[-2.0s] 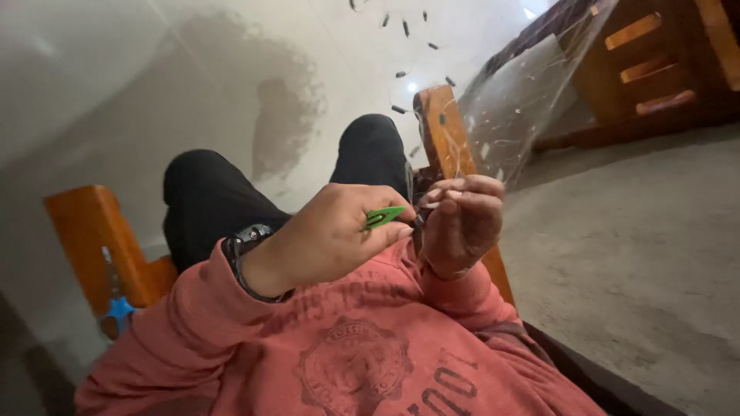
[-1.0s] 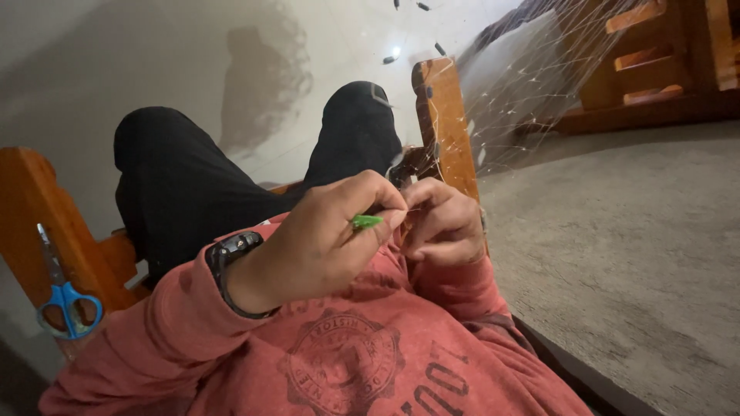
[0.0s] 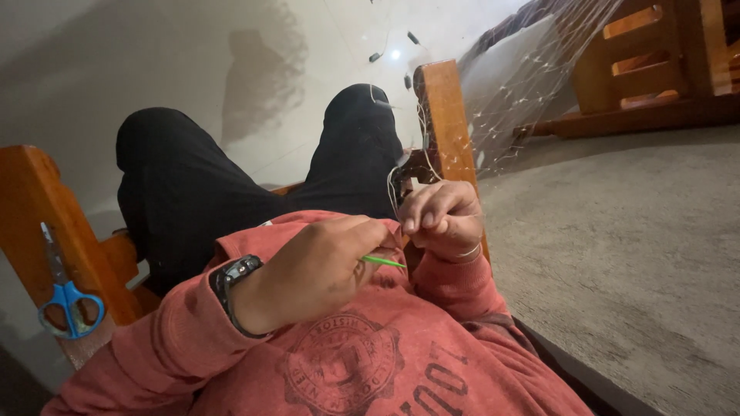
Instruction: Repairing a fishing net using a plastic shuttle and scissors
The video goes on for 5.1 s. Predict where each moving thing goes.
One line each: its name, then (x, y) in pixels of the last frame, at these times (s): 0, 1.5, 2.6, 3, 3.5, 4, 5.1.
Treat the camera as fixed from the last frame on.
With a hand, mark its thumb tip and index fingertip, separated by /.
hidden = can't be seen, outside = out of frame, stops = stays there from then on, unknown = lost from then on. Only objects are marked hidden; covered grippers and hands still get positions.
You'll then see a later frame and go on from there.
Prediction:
green plastic netting shuttle: (372, 259) (415, 216) (382, 338) (396, 290) (397, 250) (405, 248) hidden
fishing net with small weights: (445, 133) (463, 143) (449, 141) (453, 143) (466, 144) (466, 145) (452, 137)
left hand: (385, 259)/(396, 240) (479, 254)/(493, 228) (414, 286)/(418, 255) (419, 265)/(417, 233) (394, 270)/(405, 234) (445, 264)/(463, 253) unknown
right hand: (435, 227)/(429, 225) (434, 232)/(424, 239) (453, 219)/(445, 222) (452, 229)/(446, 233) (456, 230)/(445, 233) (447, 243)/(440, 243) (435, 205)/(426, 199)

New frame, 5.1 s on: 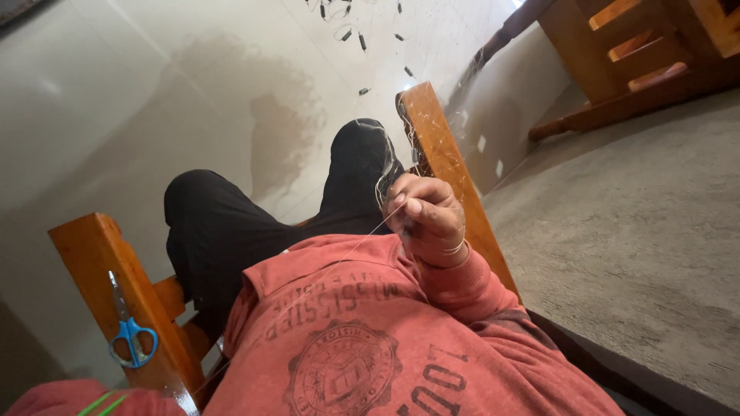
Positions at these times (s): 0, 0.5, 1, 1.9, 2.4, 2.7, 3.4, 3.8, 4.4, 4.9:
green plastic netting shuttle: hidden hidden hidden (340, 200) (315, 228) (326, 253) (350, 250) (366, 252) (346, 252) (311, 203)
right hand: (410, 206)/(401, 203) (403, 207)/(396, 206) (399, 213)/(395, 214) (382, 229)/(385, 230) (377, 237)/(380, 238) (381, 252)/(383, 251) (384, 261)/(381, 260) (381, 260)/(390, 254) (410, 216)/(400, 216) (415, 209)/(414, 209)

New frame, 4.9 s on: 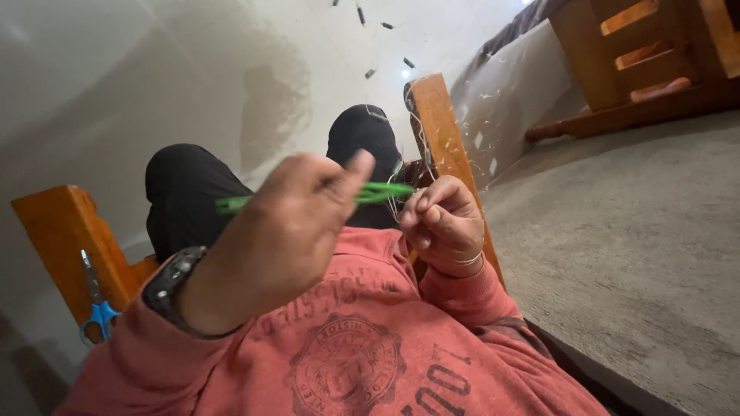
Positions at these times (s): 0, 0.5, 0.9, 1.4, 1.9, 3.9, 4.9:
green plastic netting shuttle: (324, 198) (380, 198) (442, 230) (350, 318) (350, 326) hidden (166, 367)
left hand: (345, 204)/(363, 153) (417, 216)/(423, 198) (461, 275)/(469, 263) (365, 267)/(360, 236) (383, 261)/(363, 250) unknown
right hand: (429, 210)/(428, 209) (424, 220)/(423, 211) (395, 196)/(397, 207) (413, 196)/(411, 192) (425, 209)/(423, 211) (411, 210)/(410, 210) (400, 224)/(398, 227)

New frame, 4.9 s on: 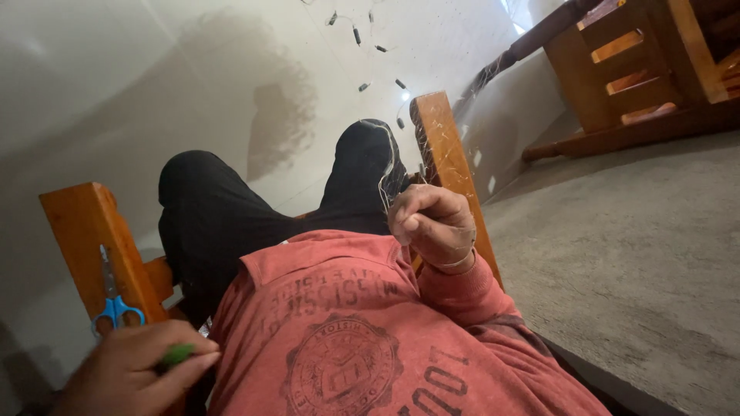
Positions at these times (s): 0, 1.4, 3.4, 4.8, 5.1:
green plastic netting shuttle: (176, 355) (214, 288) (448, 269) (382, 229) (343, 178)
fishing net with small weights: (423, 146) (425, 149) (425, 126) (434, 132) (436, 132)
left hand: (214, 359)/(211, 359) (240, 296)/(241, 301) (471, 345)/(478, 337) (391, 217)/(377, 163) (335, 183)/(321, 169)
right hand: (405, 218)/(403, 221) (439, 221)/(432, 215) (407, 179)/(405, 176) (431, 206)/(427, 206) (429, 206)/(425, 206)

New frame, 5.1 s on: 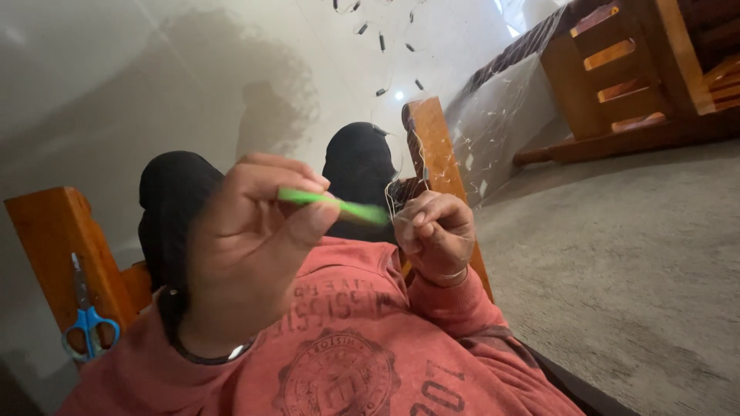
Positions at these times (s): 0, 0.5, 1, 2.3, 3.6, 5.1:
green plastic netting shuttle: (331, 206) (160, 297) (200, 387) hidden hidden hidden
blue-handled scissors: (86, 311) (86, 311) (86, 311) (86, 311) (365, 231) (383, 235)
fishing net with small weights: (430, 150) (419, 153) (407, 156) (393, 146) (421, 145) (418, 149)
left hand: (323, 211)/(307, 197) (193, 306)/(211, 293) (226, 389)/(241, 392) unknown
right hand: (421, 227)/(417, 226) (405, 221)/(402, 216) (386, 231)/(384, 228) (405, 168)/(402, 168) (434, 188)/(433, 184) (434, 193)/(434, 179)

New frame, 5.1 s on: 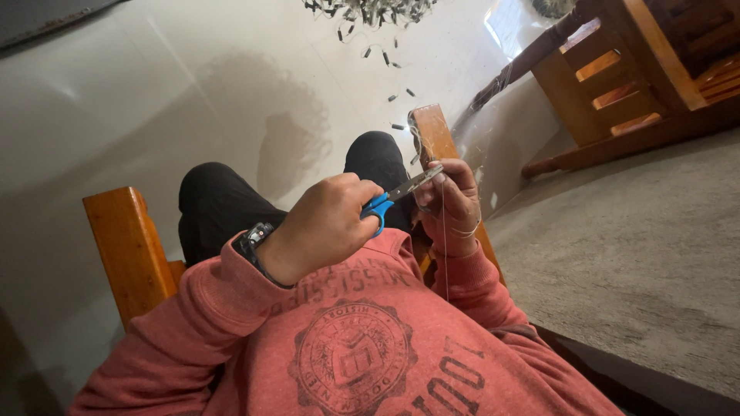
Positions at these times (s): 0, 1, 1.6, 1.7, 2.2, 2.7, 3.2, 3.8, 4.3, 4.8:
blue-handled scissors: (391, 198) (248, 255) (285, 271) (288, 273) (307, 274) (315, 262) (343, 198) (388, 181) (394, 179) (344, 190)
fishing net with small weights: (420, 139) (376, 150) (385, 159) (386, 161) (372, 155) (389, 149) (409, 143) (413, 141) (412, 141) (397, 143)
left hand: (375, 215)/(383, 195) (243, 281)/(246, 249) (273, 289)/(278, 274) (273, 292)/(280, 275) (293, 289)/(299, 283) (300, 277)/(307, 264) (325, 221)/(338, 194) (372, 197)/(383, 171) (376, 196)/(389, 173) (322, 211)/(335, 186)
right hand: (437, 177)/(436, 164) (416, 176)/(395, 182) (410, 218)/(390, 204) (400, 227)/(378, 204) (397, 208)/(375, 196) (391, 202)/(388, 195) (406, 178)/(407, 174) (412, 169)/(418, 167) (416, 170)/(420, 166) (420, 162)/(419, 156)

